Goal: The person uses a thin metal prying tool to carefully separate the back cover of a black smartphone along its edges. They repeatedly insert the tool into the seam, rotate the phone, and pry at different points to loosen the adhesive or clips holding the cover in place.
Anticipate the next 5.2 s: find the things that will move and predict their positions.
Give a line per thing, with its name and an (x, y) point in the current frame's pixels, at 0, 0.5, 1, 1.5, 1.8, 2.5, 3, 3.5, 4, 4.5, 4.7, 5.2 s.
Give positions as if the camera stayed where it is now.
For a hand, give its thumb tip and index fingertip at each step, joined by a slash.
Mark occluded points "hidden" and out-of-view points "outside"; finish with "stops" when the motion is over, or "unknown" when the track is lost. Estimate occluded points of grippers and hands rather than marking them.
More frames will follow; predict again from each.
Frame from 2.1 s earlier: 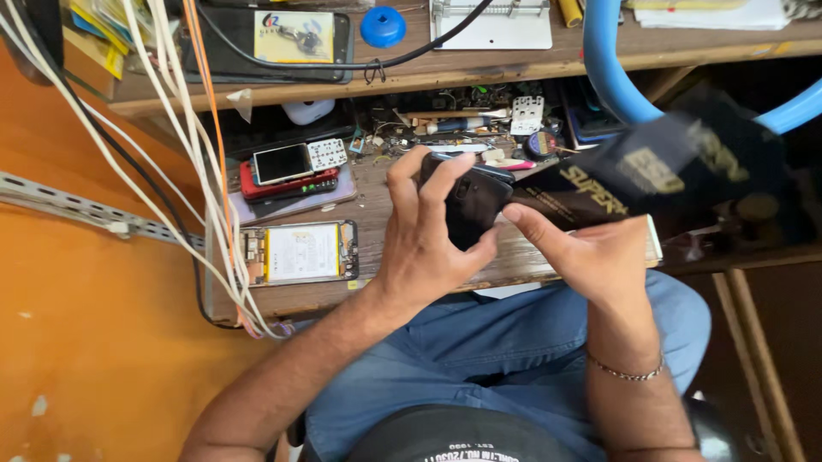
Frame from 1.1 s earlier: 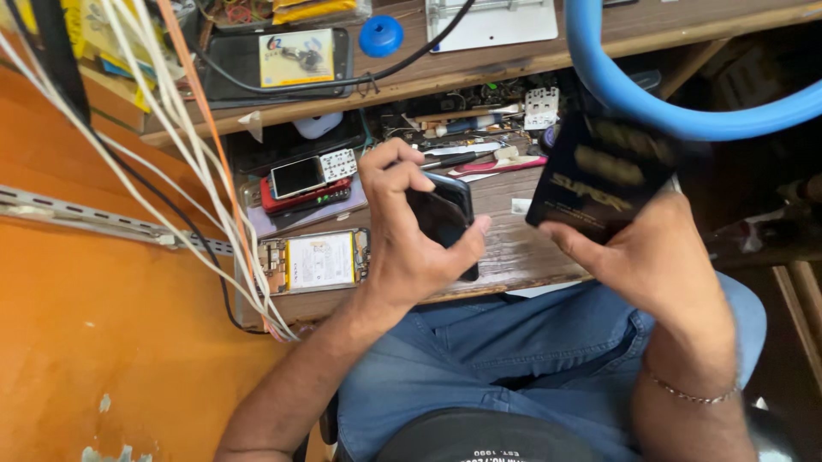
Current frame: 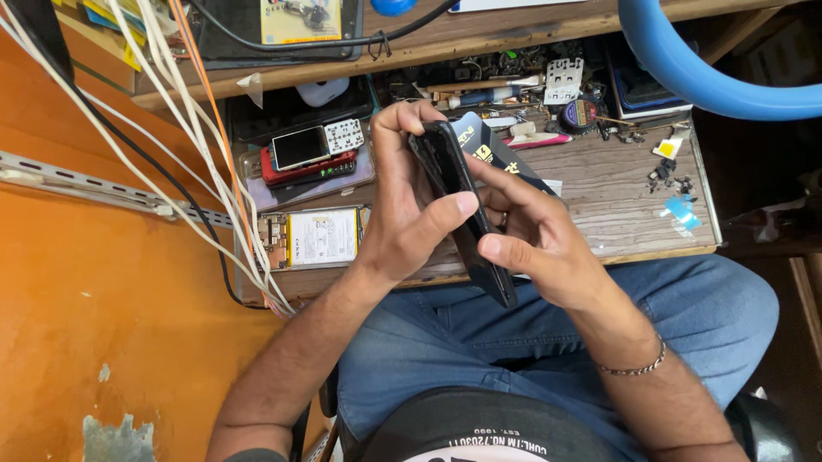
black smartphone: (465, 216) (473, 213) (477, 209) (479, 207) (476, 204) (478, 202) (473, 210) (471, 215) (485, 206) (494, 217) (493, 200) (458, 183)
left hand: (467, 202)/(420, 128) (449, 212)/(425, 132) (440, 211)/(420, 127) (439, 211)/(425, 125) (425, 195)/(422, 116) (445, 172)/(433, 112) (450, 185)/(438, 122) (452, 186)/(437, 125) (439, 188)/(419, 93) (441, 198)/(467, 103) (433, 182)/(453, 101) (391, 150)/(437, 101)
right hand: (485, 246)/(467, 160) (495, 233)/(473, 169) (504, 223)/(471, 167) (506, 226)/(473, 169) (502, 218)/(469, 169) (507, 206)/(457, 185) (502, 219)/(460, 208) (502, 222)/(467, 212) (510, 201)/(461, 198) (518, 178)/(460, 181) (519, 196)/(456, 191) (489, 204)/(515, 171)

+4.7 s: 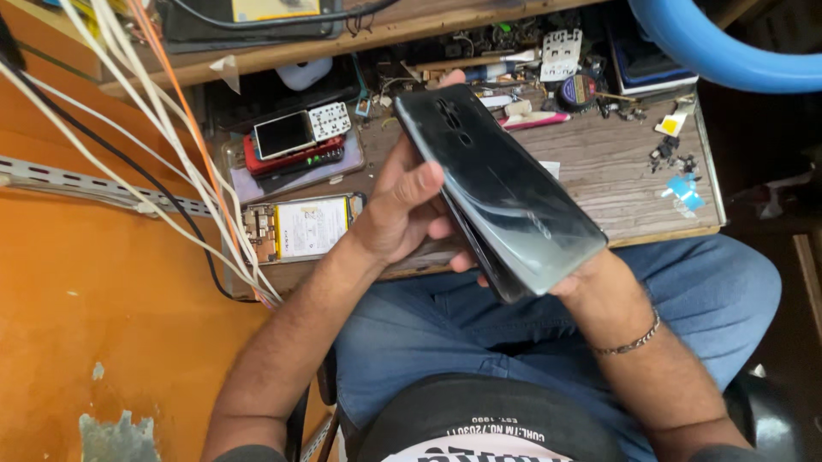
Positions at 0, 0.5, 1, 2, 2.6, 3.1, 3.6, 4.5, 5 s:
black smartphone: (495, 190) (457, 173) (457, 164) (463, 171) (466, 177) (443, 194) (430, 198) (452, 227) (449, 231)
thin black prying sheet with gold lettering: (521, 153) (521, 153) (521, 153) (521, 153) (521, 153) (521, 153) (485, 173) (468, 169) (446, 183)
left hand: (431, 173)/(451, 85) (385, 139)/(434, 85) (447, 157)/(396, 63) (485, 201)/(415, 67) (498, 207)/(447, 88) (469, 223)/(409, 75) (430, 219)/(439, 78) (470, 232)/(505, 210) (481, 234)/(477, 235)
right hand: (522, 185)/(456, 181) (491, 195)/(518, 159) (484, 224)/(478, 161) (505, 218)/(503, 147) (493, 197)/(490, 100) (518, 203)/(546, 109) (507, 217)/(535, 146) (505, 208)/(519, 185) (515, 219)/(515, 191)

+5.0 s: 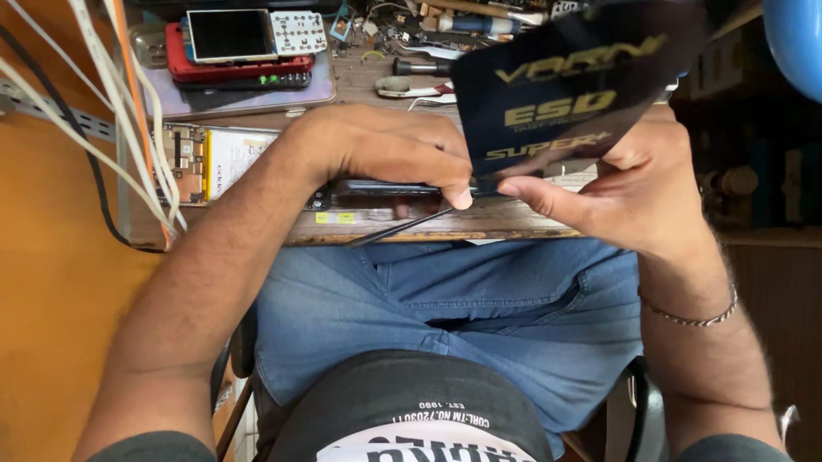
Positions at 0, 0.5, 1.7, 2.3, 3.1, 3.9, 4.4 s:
black smartphone: (424, 191) (401, 183) (416, 187) (422, 192) (417, 173) (423, 156) (422, 161)
thin black prying sheet with gold lettering: (572, 96) (511, 228) (557, 146) (598, 181) (615, 189) (573, 107) (625, 81)
left hand: (464, 199)/(450, 201) (453, 190)/(447, 204) (457, 198)/(451, 201) (458, 202)/(495, 188) (439, 188)/(482, 174) (418, 153)/(492, 87) (418, 173)/(516, 96)
right hand: (515, 187)/(524, 154) (501, 204)/(485, 175) (527, 196)/(527, 179) (537, 198)/(520, 189) (552, 215)/(532, 194) (590, 170)/(588, 178) (569, 174)/(563, 163)

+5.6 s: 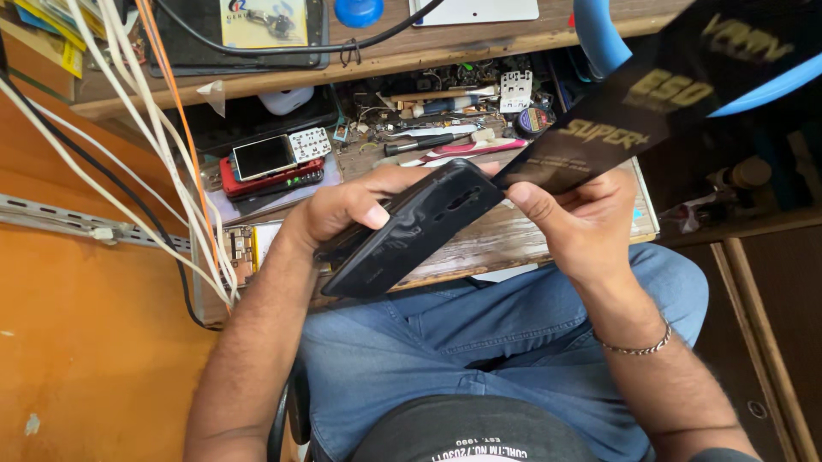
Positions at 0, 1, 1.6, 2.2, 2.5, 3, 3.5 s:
black smartphone: (411, 231) (406, 235) (428, 233) (427, 237) (420, 243) (418, 245) (436, 243)
thin black prying sheet with gold lettering: (655, 100) (631, 116) (645, 204) (632, 203) (614, 208) (604, 156) (607, 267)
left hand: (377, 227)/(474, 185) (418, 180)/(470, 205) (433, 204)/(501, 179) (449, 204)/(505, 191) (447, 208)/(508, 193) (450, 207)/(506, 186) (456, 194)/(493, 203)
right hand: (512, 193)/(521, 174) (485, 196)/(507, 171) (515, 209)/(531, 186) (488, 208)/(498, 186) (475, 213)/(485, 192) (482, 212)/(485, 184) (487, 222)/(483, 202)

